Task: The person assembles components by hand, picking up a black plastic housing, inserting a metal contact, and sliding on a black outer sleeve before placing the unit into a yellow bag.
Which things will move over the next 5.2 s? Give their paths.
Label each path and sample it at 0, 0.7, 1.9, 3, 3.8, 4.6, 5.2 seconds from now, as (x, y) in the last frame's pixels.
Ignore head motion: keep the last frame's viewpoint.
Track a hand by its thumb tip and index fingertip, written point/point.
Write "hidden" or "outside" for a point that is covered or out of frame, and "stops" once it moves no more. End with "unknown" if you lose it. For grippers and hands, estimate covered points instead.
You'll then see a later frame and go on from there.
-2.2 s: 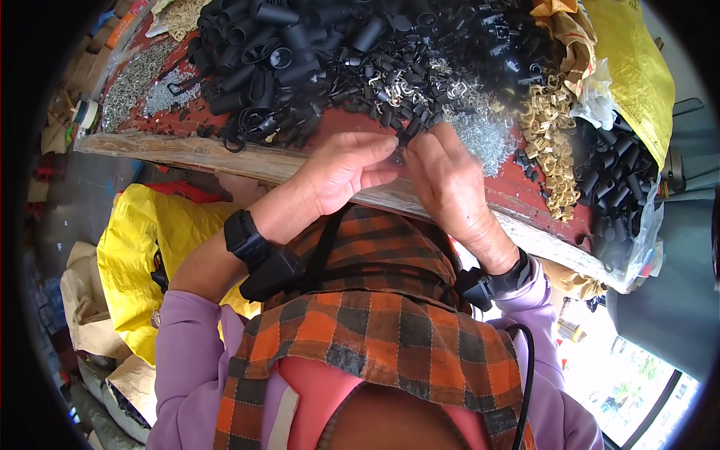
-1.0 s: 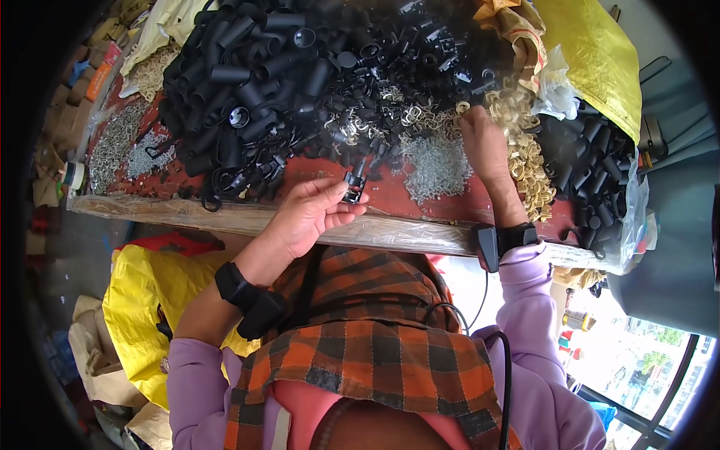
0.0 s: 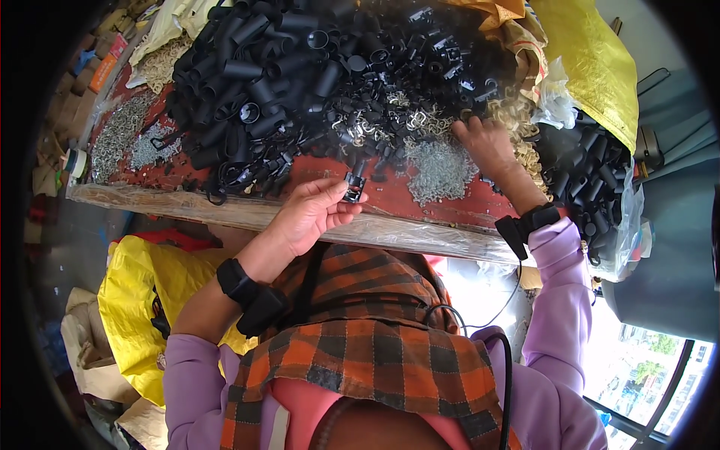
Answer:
black plastic housing: (354, 183) (356, 182) (336, 171) (343, 148) (363, 174) (318, 145) (279, 134)
small brass contact: hidden hidden (336, 175) (343, 160) (362, 181) (316, 152) (277, 143)
left hand: (341, 182)/(354, 186) (342, 181)/(354, 183) (325, 166)/(338, 173) (338, 158)/(340, 154) (353, 171)/(364, 170) (306, 153)/(318, 151) (265, 139)/(276, 133)
right hand: (472, 138)/(463, 129) (467, 129)/(464, 133) (391, 181)/(396, 176) (387, 173)/(384, 169) (371, 176)/(373, 164) (340, 98)/(339, 88) (324, 89)/(329, 64)

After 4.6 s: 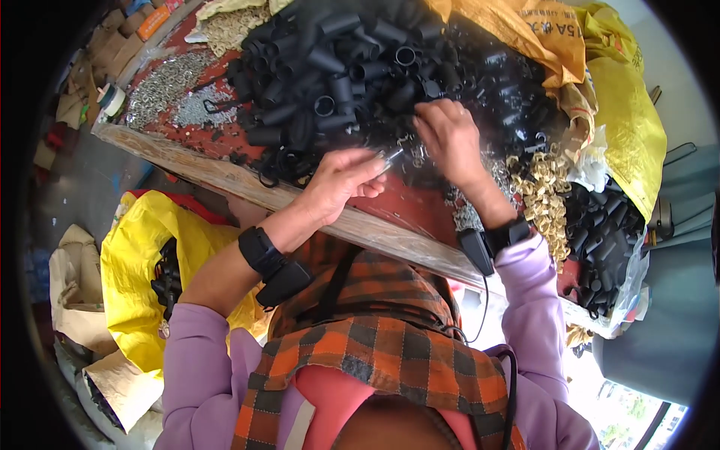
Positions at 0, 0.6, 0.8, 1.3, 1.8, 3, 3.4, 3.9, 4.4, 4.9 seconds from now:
black plastic housing: (389, 157) (356, 136) (381, 156) (410, 190) hidden hidden hidden hidden hidden hidden
small brass contact: (386, 163) (352, 144) (370, 163) hidden hidden hidden hidden hidden hidden hidden
black cylindrical outer sleeve: hidden (412, 97) (433, 145) (442, 194) (423, 212) (330, 248) (137, 313) hidden hidden hidden
left hand: (378, 162)/(386, 163) (342, 137)/(351, 134) (361, 148)/(371, 148) (402, 187)/(405, 181) (407, 201)/(409, 198) (354, 209)/(363, 218) (140, 294)/(135, 277) (338, 218)/(346, 200) (411, 201)/(412, 198) (410, 180)/(411, 183)
right hand: (420, 120)/(421, 110) (406, 106)/(413, 84) (423, 155)/(414, 121) (431, 200)/(424, 173) (439, 182)/(423, 182) (394, 220)/(398, 202) (410, 218)/(412, 208) (407, 208)/(407, 205) (416, 205)/(412, 201) (437, 189)/(435, 190)

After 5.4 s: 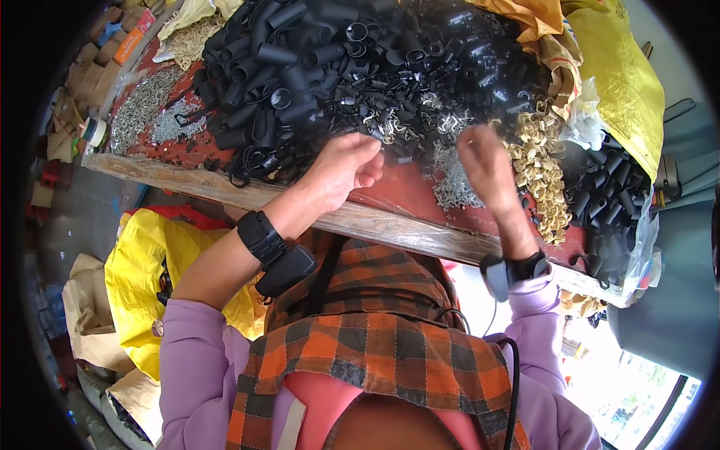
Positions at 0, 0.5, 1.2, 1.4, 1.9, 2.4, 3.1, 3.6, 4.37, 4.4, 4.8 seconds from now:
black plastic housing: hidden hidden hidden hidden hidden (451, 106) (397, 160) (403, 169) (408, 180) (409, 181) (404, 202)
left hand: (376, 142)/(380, 149) (357, 124)/(370, 120) (358, 131)/(362, 105) (360, 133)/(363, 107) (358, 133)/(361, 110) (363, 130)/(363, 108) (378, 145)/(370, 116) (388, 153)/(371, 126) (386, 174)/(387, 125) (386, 183)/(389, 129) (380, 229)/(390, 212)
right hand: (462, 143)/(465, 138) (477, 102)/(480, 102) (462, 99)/(464, 103) (463, 97)/(462, 99) (467, 100)/(468, 100) (457, 106)/(452, 99) (412, 209)/(402, 202) (417, 212)/(407, 203) (420, 217)/(420, 209) (422, 216)/(422, 209) (421, 234)/(421, 225)

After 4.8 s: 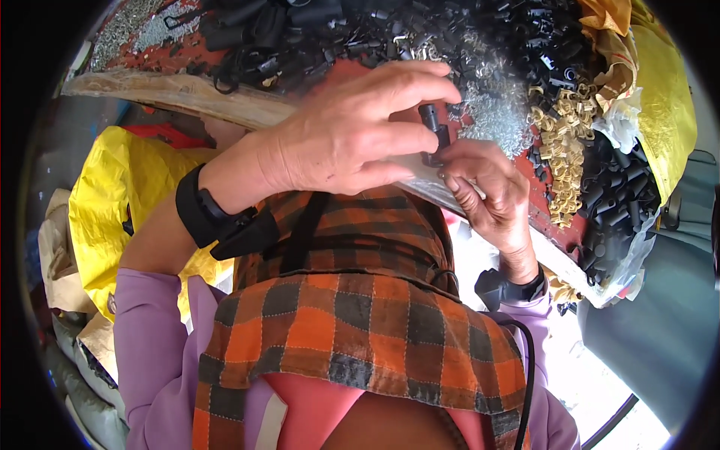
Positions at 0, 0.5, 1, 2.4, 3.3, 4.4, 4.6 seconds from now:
black plastic housing: (434, 136) (420, 169) (415, 169) (417, 173) (419, 163) (423, 176) (429, 177)
left hand: (399, 163)/(420, 144) (399, 181)/(412, 161) (398, 177)/(406, 158) (406, 169)/(402, 156) (396, 179)/(407, 167) (403, 184)/(421, 168) (407, 184)/(425, 168)
right hand: (446, 178)/(449, 168) (435, 195)/(443, 184) (432, 192)/(437, 180) (431, 187)/(437, 179) (437, 198)/(442, 187) (434, 203)/(439, 197) (443, 206)/(444, 199)

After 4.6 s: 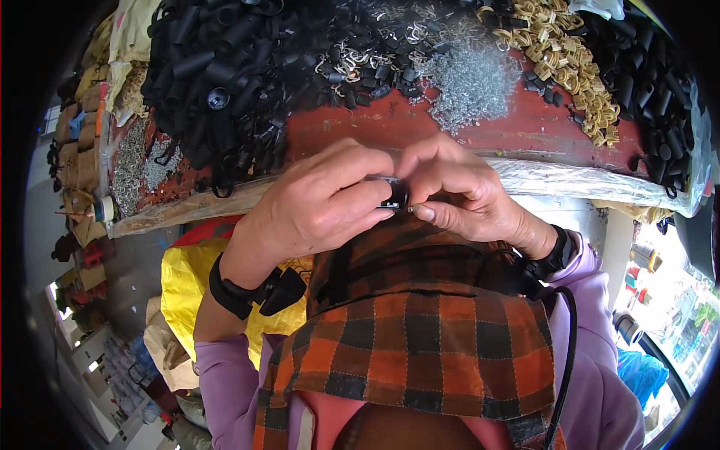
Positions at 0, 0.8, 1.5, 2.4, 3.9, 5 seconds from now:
black plastic housing: (393, 193) (389, 156) (381, 142) (382, 142) (382, 137) (363, 115)
left hand: (382, 208)/(381, 189) (390, 182)/(380, 103) (362, 144)/(376, 102) (369, 152)/(388, 119) (375, 150)/(391, 121) (370, 122)/(373, 110)
right hand: (418, 215)/(420, 206) (418, 199)/(425, 191) (419, 189)/(411, 187) (421, 194)/(410, 179) (423, 182)/(408, 178) (379, 147)/(370, 142)

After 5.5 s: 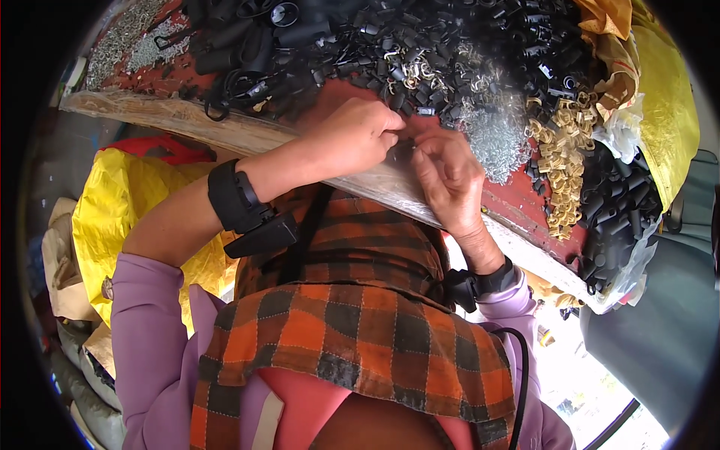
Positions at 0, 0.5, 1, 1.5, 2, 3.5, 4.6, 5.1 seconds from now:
black plastic housing: hidden hidden hidden hidden hidden (461, 183) (406, 153) (354, 125)
left hand: (392, 136)/(402, 123) (388, 134)/(397, 121) (366, 105)/(376, 91) (359, 53)/(362, 33) (473, 14)/(492, 6) (453, 172)/(451, 172) (382, 150)/(401, 149) (334, 124)/(348, 128)
right hand: (420, 154)/(426, 150) (421, 152)/(429, 149) (432, 153)/(437, 153) (442, 170)/(447, 171) (447, 171)/(454, 173) (463, 194)/(469, 189) (456, 176)/(458, 163) (418, 87)/(428, 75)

